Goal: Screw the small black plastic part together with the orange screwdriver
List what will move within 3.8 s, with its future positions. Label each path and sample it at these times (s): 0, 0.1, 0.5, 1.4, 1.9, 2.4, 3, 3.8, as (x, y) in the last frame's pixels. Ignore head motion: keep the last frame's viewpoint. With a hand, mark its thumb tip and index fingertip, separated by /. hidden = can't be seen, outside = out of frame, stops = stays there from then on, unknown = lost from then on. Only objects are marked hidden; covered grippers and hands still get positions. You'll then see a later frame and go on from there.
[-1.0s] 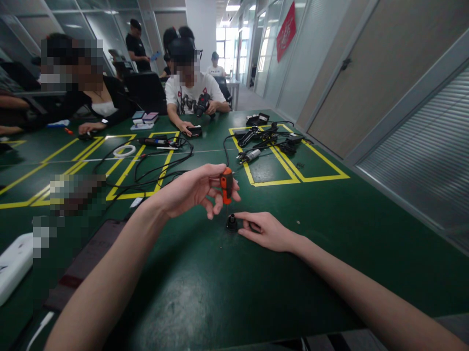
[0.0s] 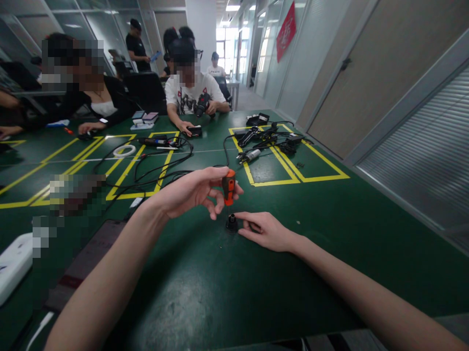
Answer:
left hand: (235, 171)/(239, 191) (236, 174)/(237, 193) (237, 180)/(238, 189) (231, 163)/(234, 191) (237, 171)/(236, 190) (237, 171)/(239, 187) stops

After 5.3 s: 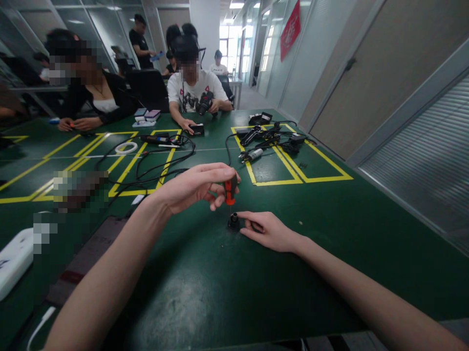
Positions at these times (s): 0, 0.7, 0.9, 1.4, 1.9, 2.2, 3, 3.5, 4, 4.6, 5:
orange and black screwdriver: (230, 192) (233, 192) (232, 192) (230, 194) (229, 182) (233, 188) (230, 191) (229, 186) (229, 184) (232, 186) (233, 187)
left hand: (240, 172)/(238, 183) (244, 174)/(240, 188) (246, 175)/(240, 190) (247, 177)/(236, 189) (231, 159)/(238, 185) (242, 171)/(237, 186) (243, 171)/(236, 192) (236, 165)/(239, 187) (234, 158)/(240, 186) (235, 158)/(240, 188) (237, 163)/(243, 187)
right hand: (240, 231)/(231, 218) (235, 232)/(233, 222) (233, 232)/(235, 224) (234, 233)/(239, 224) (238, 229)/(230, 216) (238, 231)/(231, 221) (238, 231)/(232, 222) (238, 231)/(232, 223) (238, 231)/(232, 223) (232, 234)/(235, 227) (236, 231)/(236, 227)

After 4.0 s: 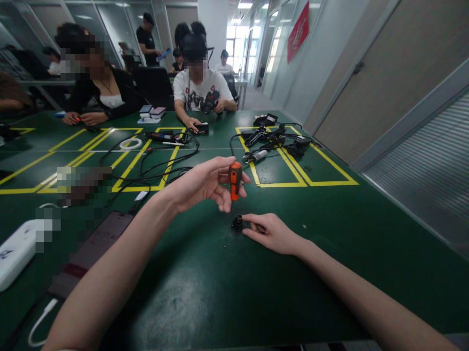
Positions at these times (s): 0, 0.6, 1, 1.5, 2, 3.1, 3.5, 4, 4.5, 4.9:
left hand: (242, 158)/(246, 186) (243, 158)/(246, 189) (245, 163)/(249, 187) (253, 172)/(251, 184) (250, 166)/(243, 187) (254, 173)/(248, 187) (252, 170)/(244, 188) (247, 164)/(246, 191) (247, 161)/(244, 185) (254, 173)/(247, 185)

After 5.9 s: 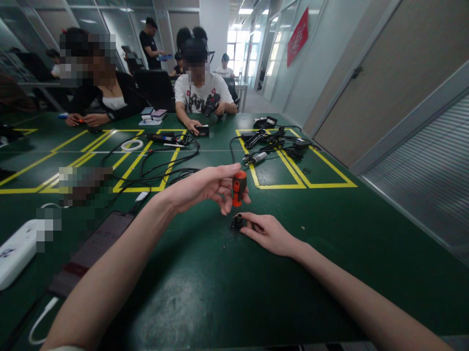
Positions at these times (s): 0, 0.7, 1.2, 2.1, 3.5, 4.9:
left hand: (249, 170)/(244, 195) (255, 178)/(246, 190) (249, 163)/(244, 190) (255, 179)/(250, 194) (252, 173)/(250, 191) (247, 165)/(247, 192)

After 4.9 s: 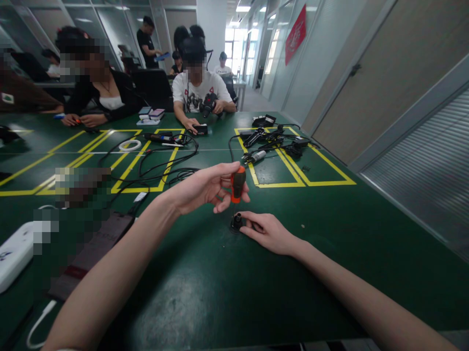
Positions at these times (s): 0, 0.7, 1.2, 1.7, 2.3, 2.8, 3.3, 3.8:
left hand: (245, 163)/(245, 191) (245, 166)/(243, 191) (244, 165)/(244, 193) (249, 172)/(247, 191) (251, 174)/(244, 192) (242, 164)/(245, 193) (252, 181)/(249, 191) (248, 168)/(245, 189)

